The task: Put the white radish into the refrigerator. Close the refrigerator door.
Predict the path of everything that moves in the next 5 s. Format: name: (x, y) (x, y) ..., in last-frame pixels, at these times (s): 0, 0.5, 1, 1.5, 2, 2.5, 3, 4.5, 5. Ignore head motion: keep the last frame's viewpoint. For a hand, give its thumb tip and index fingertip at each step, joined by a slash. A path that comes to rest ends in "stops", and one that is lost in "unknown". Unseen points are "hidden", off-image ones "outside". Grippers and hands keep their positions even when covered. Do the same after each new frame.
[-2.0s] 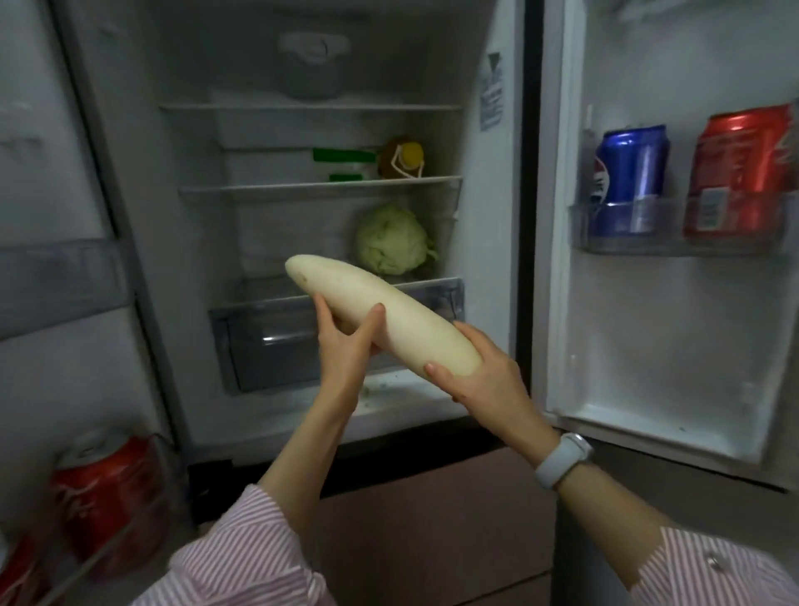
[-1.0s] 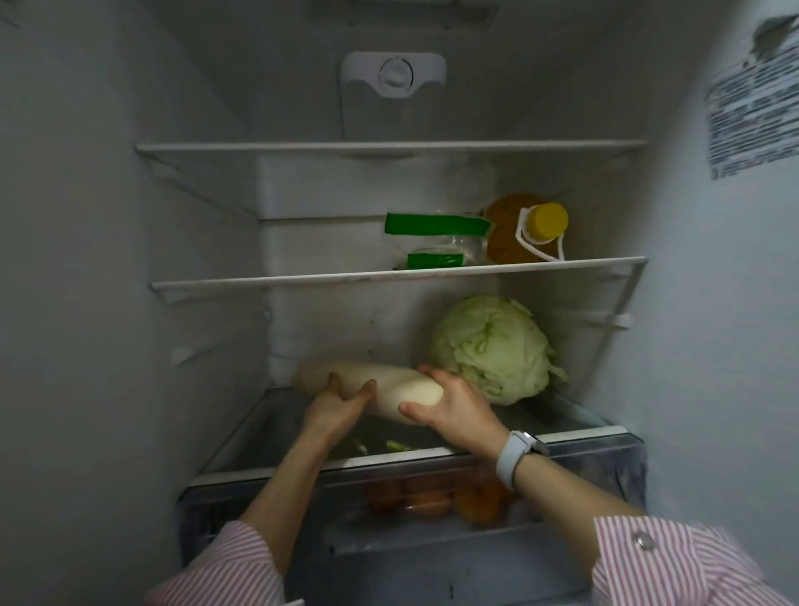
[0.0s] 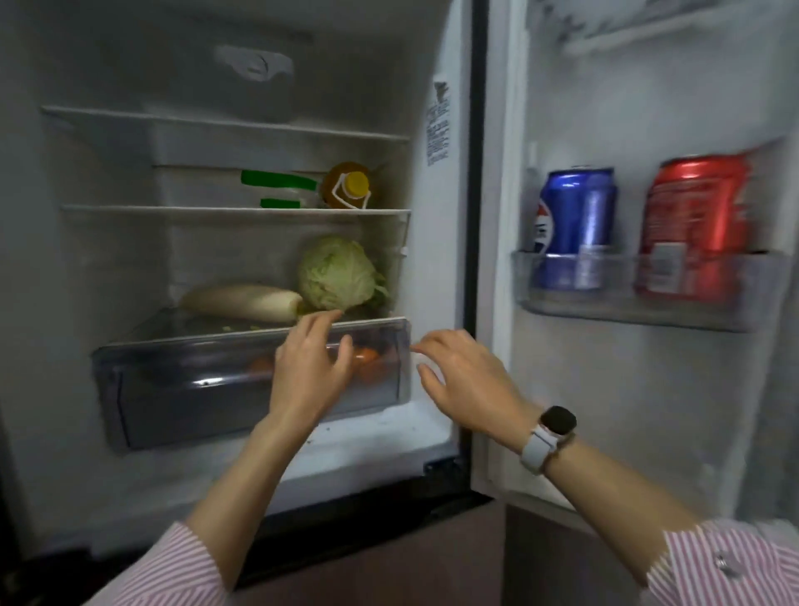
right refrigerator door: (649, 262) (649, 262) (643, 220) (409, 238) (397, 212) (393, 245) stops
left refrigerator door: outside outside outside outside outside outside outside (89, 268) (101, 243)
left hand: (344, 337)/(336, 313) (713, 326)/(682, 237) (596, 291)/(532, 254) (303, 355)/(277, 246) (284, 418)/(288, 345) outside unknown
right hand: (415, 359)/(407, 342) (776, 399)/(725, 373) outside (398, 430)/(390, 338) (367, 436)/(350, 372) (171, 550)/(152, 506) outside (214, 512)/(207, 394) (246, 448)/(224, 363)

